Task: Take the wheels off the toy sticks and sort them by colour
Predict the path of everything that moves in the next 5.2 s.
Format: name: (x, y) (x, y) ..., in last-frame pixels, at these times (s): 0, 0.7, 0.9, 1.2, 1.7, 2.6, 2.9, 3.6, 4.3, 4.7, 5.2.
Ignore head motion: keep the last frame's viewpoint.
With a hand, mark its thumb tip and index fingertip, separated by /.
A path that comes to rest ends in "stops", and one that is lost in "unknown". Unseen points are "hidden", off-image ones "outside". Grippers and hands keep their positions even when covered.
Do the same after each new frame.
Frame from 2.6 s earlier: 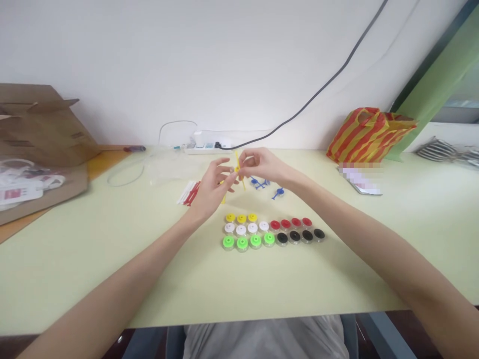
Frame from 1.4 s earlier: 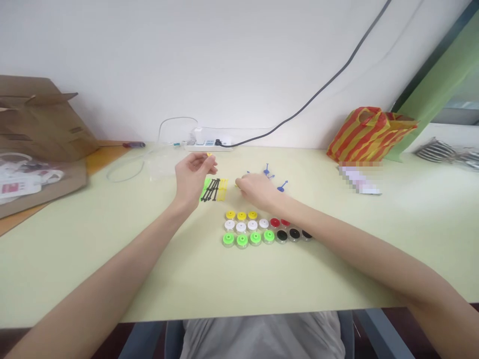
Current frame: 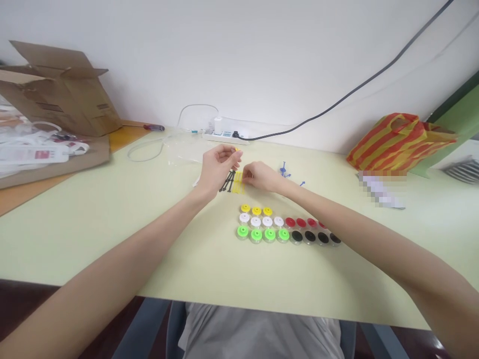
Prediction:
yellow toy wheel: (237, 150) (238, 150) (239, 149) (253, 160) (268, 174) (284, 205) (284, 208) (281, 211) stops
left hand: (246, 152)/(239, 154) (248, 153)/(240, 154) (248, 154)/(240, 154) (263, 171)/(253, 163) (274, 183)/(262, 173) (256, 165)/(256, 172) (256, 165)/(257, 173) (257, 167)/(258, 175) (259, 170)/(259, 177) stops
right hand: (245, 180)/(245, 182) (247, 181)/(245, 180) (251, 175)/(247, 176) (257, 162)/(258, 163) (271, 176)/(267, 175) (290, 202)/(290, 205) (291, 206)/(292, 206) (286, 210)/(289, 212) (281, 213)/(279, 213) (287, 188)/(281, 189) (301, 193)/(298, 186)

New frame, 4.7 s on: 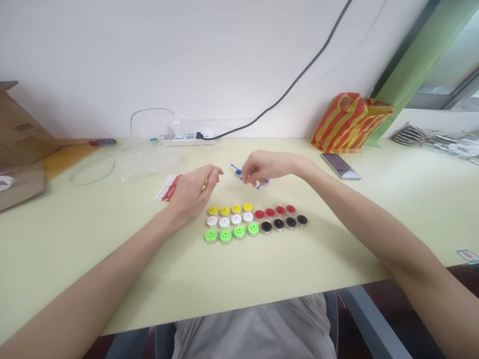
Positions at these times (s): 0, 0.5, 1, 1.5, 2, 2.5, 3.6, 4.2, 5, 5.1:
blue toy stick: hidden (260, 181) (230, 167) (230, 170) (236, 155) hidden (218, 188) (214, 188) stops
blue toy wheel: hidden (263, 180) (228, 167) (226, 169) (201, 156) (182, 154) (181, 151) (182, 152) (188, 154) (190, 155)
left hand: (217, 172)/(222, 178) (217, 173)/(222, 179) (231, 179)/(230, 172) (232, 176)/(229, 174) (207, 158)/(206, 159) (191, 152)/(188, 153) (191, 151)/(189, 155) (193, 151)/(191, 156) (196, 154)/(193, 155) (200, 159)/(196, 156)
right hand: (254, 184)/(249, 186) (270, 186)/(266, 180) (224, 174)/(230, 169) (222, 170)/(228, 170) (231, 160)/(238, 162) (220, 185)/(218, 186) (219, 183)/(217, 185) (215, 184)/(214, 185) (238, 163)/(233, 165) (247, 159)/(242, 162)

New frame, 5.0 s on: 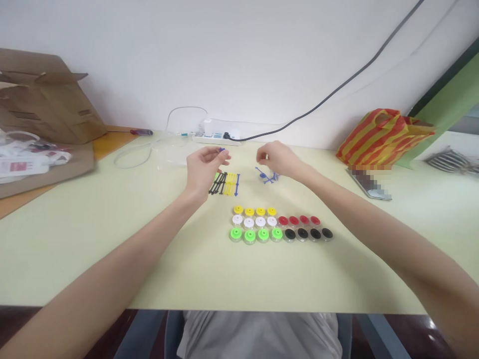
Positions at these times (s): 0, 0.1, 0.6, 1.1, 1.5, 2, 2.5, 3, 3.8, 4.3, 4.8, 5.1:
blue toy wheel: (222, 151) (225, 152) (258, 178) (285, 193) (286, 208) (283, 210) stops
blue toy stick: (261, 172) (261, 172) (261, 172) (261, 172) (261, 172) (261, 172) (261, 172) (261, 172) (253, 168) (252, 169) (257, 173) (257, 179)
blue toy wheel: (263, 176) (263, 176) (263, 176) (263, 176) (263, 176) (263, 176) (263, 176) (263, 176) (251, 169) (247, 166) (251, 171) (250, 177)
left hand: (231, 152)/(226, 153) (233, 157)/(228, 153) (265, 185)/(254, 178) (252, 167)/(251, 166) (250, 167)/(251, 166) (250, 168)/(251, 167) (250, 167)/(251, 167) (252, 176)/(256, 180) (255, 169)/(252, 165) (254, 172)/(249, 163) (257, 177)/(258, 174) (253, 183)/(255, 179)
right hand: (263, 165)/(258, 167) (273, 163)/(268, 165) (261, 180)/(259, 179) (292, 194)/(288, 196) (292, 209)/(292, 207) (288, 211)/(288, 211) (288, 201)/(288, 203) (273, 172)/(269, 170) (250, 176)/(253, 183) (252, 167)/(251, 166) (257, 174)/(250, 167) (260, 179)/(256, 175)

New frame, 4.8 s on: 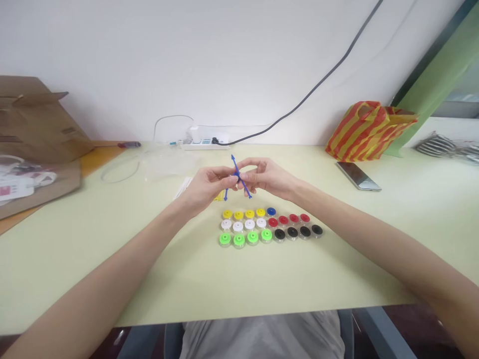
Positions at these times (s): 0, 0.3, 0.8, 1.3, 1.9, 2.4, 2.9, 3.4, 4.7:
blue toy stick: (241, 177) (241, 183) (246, 181) (243, 194) (241, 192) (240, 199) (239, 196) (233, 192) (231, 190)
left hand: (240, 181)/(243, 178) (237, 187)/(240, 183) (216, 158)/(215, 159) (220, 162)/(220, 163) (223, 164)/(223, 165) (223, 163)/(223, 165) (223, 163)/(223, 165) (223, 164)/(223, 165) (241, 182)/(238, 172)
right hand: (239, 178)/(234, 172) (242, 183)/(240, 179) (255, 181)/(254, 186) (243, 187)/(242, 190) (250, 190)/(247, 195) (245, 194)/(243, 202) (242, 191)/(242, 195) (236, 187)/(236, 191) (241, 180)/(237, 181)

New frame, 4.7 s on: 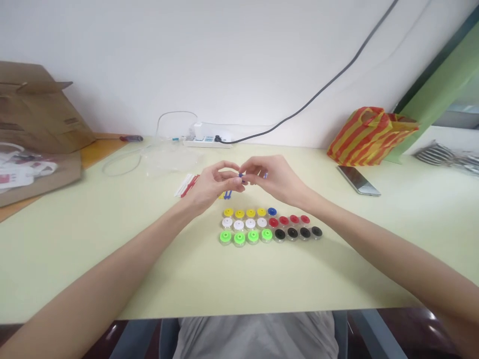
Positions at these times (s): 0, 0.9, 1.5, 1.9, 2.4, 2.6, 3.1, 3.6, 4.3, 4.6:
blue toy wheel: (241, 176) (280, 187) (283, 194) (284, 198) (285, 209) (284, 209) stops
left hand: (244, 181)/(241, 171) (223, 186)/(234, 185) (222, 188)/(237, 192) (222, 189)/(237, 191) (224, 186)/(237, 189) (224, 186)/(237, 189) (225, 185)/(236, 188) (228, 188)/(240, 191) (231, 189)/(243, 192) (232, 190)/(243, 193)
right hand: (244, 178)/(240, 179) (280, 188)/(281, 191) (284, 195)/(286, 197) (286, 200)/(287, 200) (285, 211)/(286, 209) (285, 211)/(286, 210) (283, 213)/(287, 210) (282, 214)/(286, 211) (281, 211)/(286, 201) (280, 213)/(286, 201)

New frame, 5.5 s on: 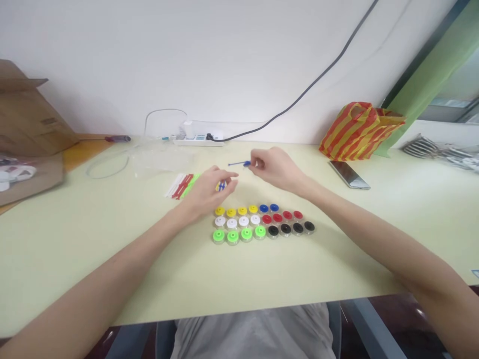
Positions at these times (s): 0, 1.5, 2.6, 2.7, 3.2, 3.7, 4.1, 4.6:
blue toy stick: (242, 164) (244, 174) (241, 190) (238, 190) (228, 191) stops
blue toy wheel: (247, 164) (228, 171) (218, 162) stops
left hand: (237, 182)/(241, 180) (231, 173)/(230, 173) (222, 163)/(219, 163) (222, 163)/(219, 163) (224, 163)/(221, 163) (226, 164)/(222, 165) (226, 164)/(223, 163) (221, 159)/(225, 166)
right hand: (254, 169)/(254, 171) (241, 182)/(245, 176) (243, 186)/(242, 188) (241, 185)/(240, 187) (233, 185)/(234, 187) (231, 185)/(232, 188) (228, 167)/(226, 169) (220, 162)/(220, 163)

